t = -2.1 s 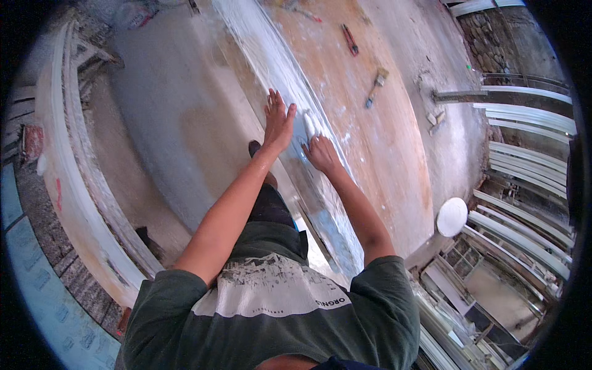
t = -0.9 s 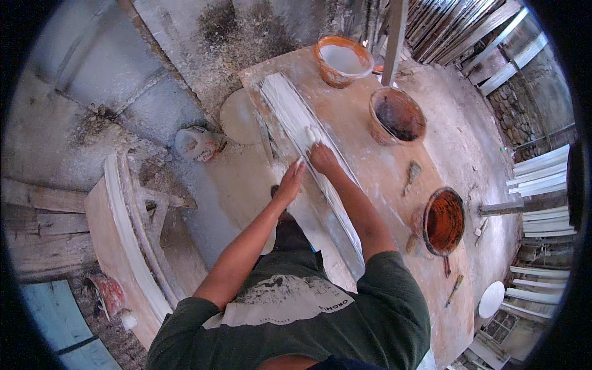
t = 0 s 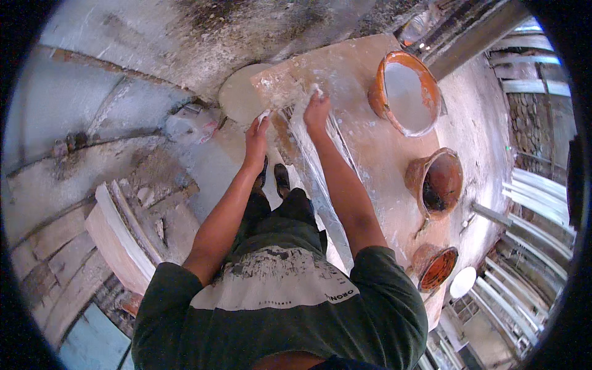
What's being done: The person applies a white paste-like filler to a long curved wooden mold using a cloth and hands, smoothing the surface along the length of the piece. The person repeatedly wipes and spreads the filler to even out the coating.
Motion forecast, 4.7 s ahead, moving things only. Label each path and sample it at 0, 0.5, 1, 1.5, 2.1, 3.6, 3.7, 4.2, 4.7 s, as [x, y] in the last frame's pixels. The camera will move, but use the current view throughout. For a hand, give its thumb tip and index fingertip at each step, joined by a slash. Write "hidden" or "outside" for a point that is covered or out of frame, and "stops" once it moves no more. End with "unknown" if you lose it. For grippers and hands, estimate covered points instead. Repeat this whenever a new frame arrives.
thin bent wire loop: hidden hidden hidden hidden hidden [371, 233] [353, 211] [315, 122] [303, 100]
left hand: [267, 118]/[269, 115] [273, 115]/[277, 108] [287, 105]/[287, 98] [388, 215]/[395, 206] [446, 164]/[445, 154] [364, 226]/[362, 222] [344, 199]/[341, 194] [315, 117]/[314, 116] [299, 91]/[297, 90]
right hand: [316, 92]/[317, 95] [286, 129]/[296, 124] [338, 167]/[340, 168] [375, 270]/[378, 271] [367, 322]/[370, 320] [380, 238]/[384, 232] [367, 219]/[371, 213] [325, 129]/[333, 131] [305, 109]/[315, 113]

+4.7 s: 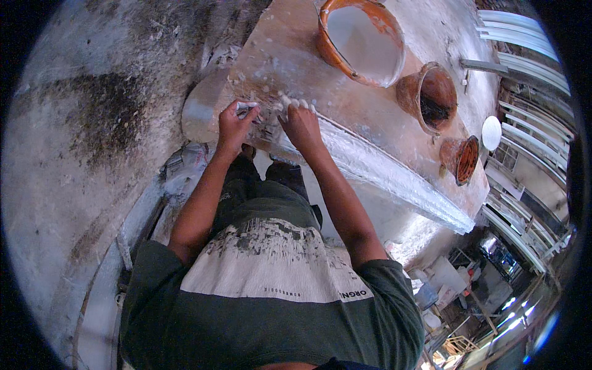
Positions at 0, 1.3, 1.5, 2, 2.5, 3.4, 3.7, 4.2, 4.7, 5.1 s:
thin bent wire loop: [268, 110] [270, 120] [269, 119] [270, 123] [259, 130] [261, 130] [266, 128] [266, 137] [270, 130] [265, 137]
left hand: [259, 108]/[256, 106] [251, 107]/[247, 104] [249, 106]/[245, 102] [249, 115]/[244, 110] [256, 136]/[250, 134] [257, 135]/[252, 133] [254, 126]/[249, 126] [261, 143]/[255, 138] [259, 133]/[253, 128] [260, 140]/[255, 134]
right hand: [276, 115]/[287, 109] [320, 130]/[332, 138] [337, 135]/[356, 147] [285, 135]/[295, 120] [261, 118]/[274, 107] [269, 124]/[278, 115] [311, 124]/[322, 125] [269, 118]/[274, 112] [283, 108]/[288, 105] [269, 126]/[280, 118]

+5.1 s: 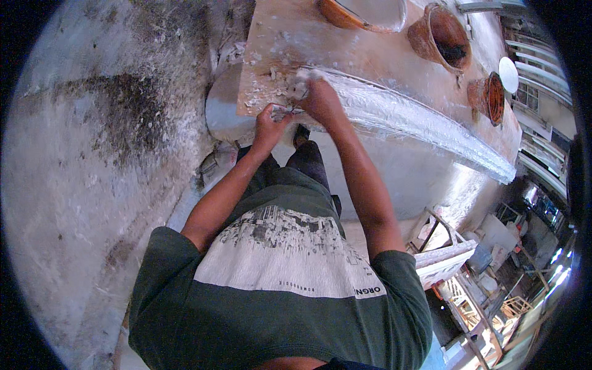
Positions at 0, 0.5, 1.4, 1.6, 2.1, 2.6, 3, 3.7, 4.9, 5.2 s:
left hand: [291, 115]/[285, 111] [282, 103]/[275, 95] [263, 79]/[254, 68] [269, 68]/[258, 57] [312, 85]/[309, 77] [309, 78]/[301, 67] [301, 121]/[288, 117] [276, 91]/[270, 94] [300, 81]/[299, 64] [328, 105]/[348, 86]
right hand: [297, 99]/[305, 90] [331, 92]/[346, 83] [310, 109]/[321, 102] [324, 98]/[333, 95] [327, 92]/[330, 91] [314, 119]/[315, 104] [314, 108]/[314, 89] [301, 105]/[308, 89] [372, 89]/[377, 95] [391, 89]/[387, 100]

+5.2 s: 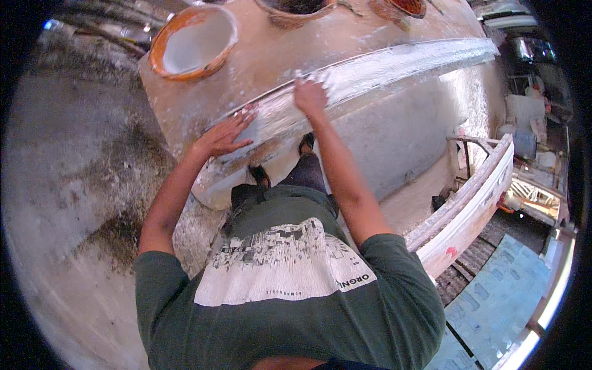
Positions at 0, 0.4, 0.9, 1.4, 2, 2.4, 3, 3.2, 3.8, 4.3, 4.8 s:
left hand: [250, 140]/[254, 112] [282, 125]/[290, 96] [392, 89]/[394, 70] [268, 143]/[279, 116] [225, 153]/[226, 132] [230, 155]/[233, 132] [281, 131]/[287, 104] [311, 114]/[322, 92] [241, 134]/[249, 115] [232, 147]/[240, 128] [233, 165]/[245, 152]
right hand: [299, 78]/[309, 87] [314, 83]/[328, 84] [410, 57]/[412, 68] [313, 78]/[327, 87] [244, 132]/[263, 130] [260, 114]/[280, 111] [301, 106]/[315, 110] [331, 96]/[340, 104] [231, 178]/[239, 174] [276, 111]/[281, 118] [248, 162]/[261, 160]

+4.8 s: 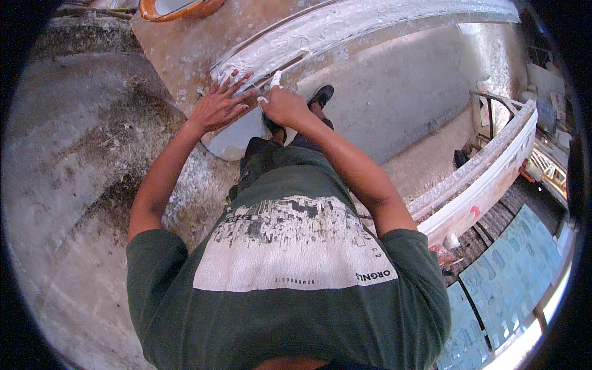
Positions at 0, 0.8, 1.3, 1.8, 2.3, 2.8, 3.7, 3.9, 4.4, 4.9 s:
left hand: [245, 105]/[257, 90] [310, 55]/[319, 40] [363, 35]/[374, 26] [235, 108]/[249, 92] [287, 69]/[300, 58] [405, 27]/[411, 20] [439, 15]/[443, 6] [422, 15]/[425, 6] [446, 15]/[450, 10] [438, 4]/outside
right hand: [262, 100]/[277, 98] [322, 45]/[340, 40] [411, 3]/[413, 15] [324, 38]/[339, 40] [314, 51]/[336, 42] [415, 12]/[417, 20] outside/[449, 7] [429, 6]/[431, 15] [451, 2]/[447, 11] [456, 12]/[457, 10]

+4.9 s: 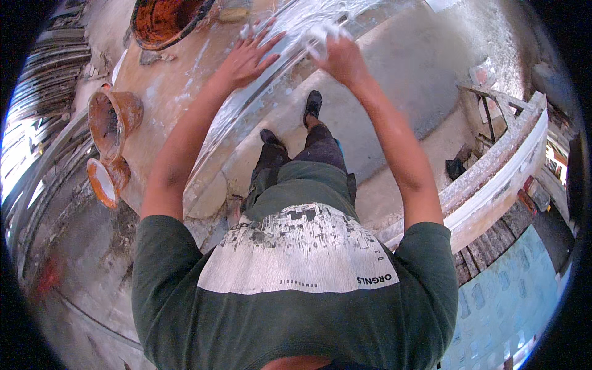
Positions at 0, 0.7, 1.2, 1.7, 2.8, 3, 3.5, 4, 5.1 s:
left hand: [277, 55]/[283, 32] [206, 120]/[194, 100] [187, 138]/[173, 123] [225, 144]/[232, 128] [346, 23]/[347, 2] [285, 80]/[286, 56] [193, 174]/[190, 154] [203, 156]/[198, 129] [328, 40]/[331, 13]
right hand: [311, 49]/[320, 37] [316, 69]/[319, 62] [209, 118]/[215, 112] [312, 46]/[321, 39] outside [301, 31]/[323, 26] [181, 167]/[197, 150] [266, 37]/[286, 40] outside

